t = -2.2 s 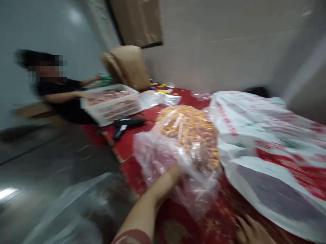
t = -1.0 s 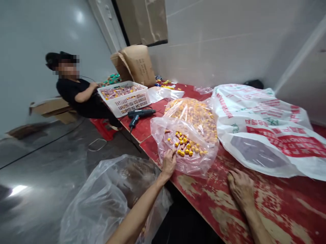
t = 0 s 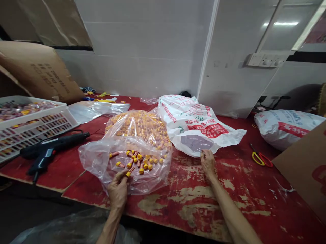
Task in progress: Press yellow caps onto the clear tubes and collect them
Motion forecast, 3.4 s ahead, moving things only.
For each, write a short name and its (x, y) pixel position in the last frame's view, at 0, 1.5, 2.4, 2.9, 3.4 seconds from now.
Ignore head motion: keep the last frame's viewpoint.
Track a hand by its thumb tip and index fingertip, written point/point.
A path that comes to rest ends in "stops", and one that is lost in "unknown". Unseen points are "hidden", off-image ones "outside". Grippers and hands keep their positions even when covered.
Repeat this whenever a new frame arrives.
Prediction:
yellow-capped pink tube: (129, 173) (191, 203) (189, 198) stops
left hand: (128, 174)/(126, 171) (187, 207)/(185, 200) (185, 201)/(185, 197) (185, 200)/(184, 197) (183, 199)/(183, 195)
right hand: (202, 154)/(199, 151) (199, 205)/(198, 198) (198, 198)/(201, 208) (197, 195)/(196, 198) (197, 193)/(199, 203)

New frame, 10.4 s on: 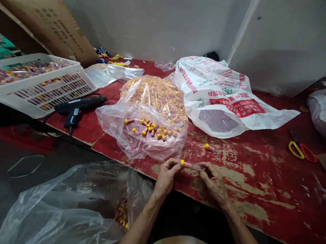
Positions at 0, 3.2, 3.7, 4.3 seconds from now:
yellow-capped pink tube: (187, 165) (188, 169) (203, 153) (203, 153)
left hand: (182, 165)/(181, 165) (181, 171)/(184, 172) (160, 134)/(160, 134) (165, 155)/(163, 151)
right hand: (200, 170)/(197, 167) (200, 170)/(200, 168) (211, 157)/(209, 153) (222, 127)/(224, 123)

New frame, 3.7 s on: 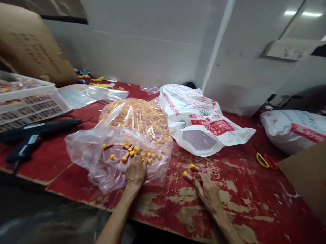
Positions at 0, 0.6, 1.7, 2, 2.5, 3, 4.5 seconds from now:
yellow-capped pink tube: hidden (152, 179) (182, 198) (179, 197) (181, 199) (181, 198) (184, 198)
left hand: (145, 159)/(146, 159) (151, 184)/(148, 179) (179, 203)/(179, 196) (175, 201)/(174, 195) (177, 202)/(175, 197) (177, 201)/(176, 197) (179, 199)/(178, 194)
right hand: (199, 178)/(197, 174) (205, 146)/(207, 142) (187, 200)/(182, 193) (188, 199)/(185, 192) (191, 193)/(193, 203) (191, 197)/(190, 198) (192, 201)/(188, 197)

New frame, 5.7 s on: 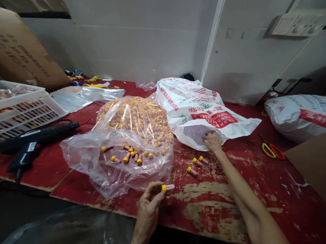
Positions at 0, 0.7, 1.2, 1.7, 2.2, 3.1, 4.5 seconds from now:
yellow-capped pink tube: (168, 187) (194, 195) (192, 201) (189, 196) stops
left hand: (164, 192)/(161, 185) (188, 200)/(184, 189) (187, 204)/(186, 197) (182, 199)/(183, 194) (182, 200)/(181, 193) (180, 200)/(181, 193) (183, 198)/(185, 194)
right hand: (204, 139)/(205, 136) (200, 198)/(199, 190) (198, 195)/(200, 202) (198, 198)/(194, 193) (198, 201)/(194, 194) (197, 198)/(196, 197) (198, 195)/(197, 198)

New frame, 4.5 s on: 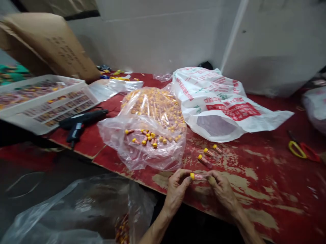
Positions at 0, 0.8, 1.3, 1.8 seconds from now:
yellow-capped pink tube: (197, 177) (228, 150) stops
yellow-capped pink tube: hidden hidden (164, 164) (182, 170)
left hand: (193, 176)/(195, 174) (158, 144)/(157, 143) (162, 165)/(162, 165) (182, 173)/(180, 171)
right hand: (208, 177)/(206, 180) (236, 153)/(235, 149) unknown

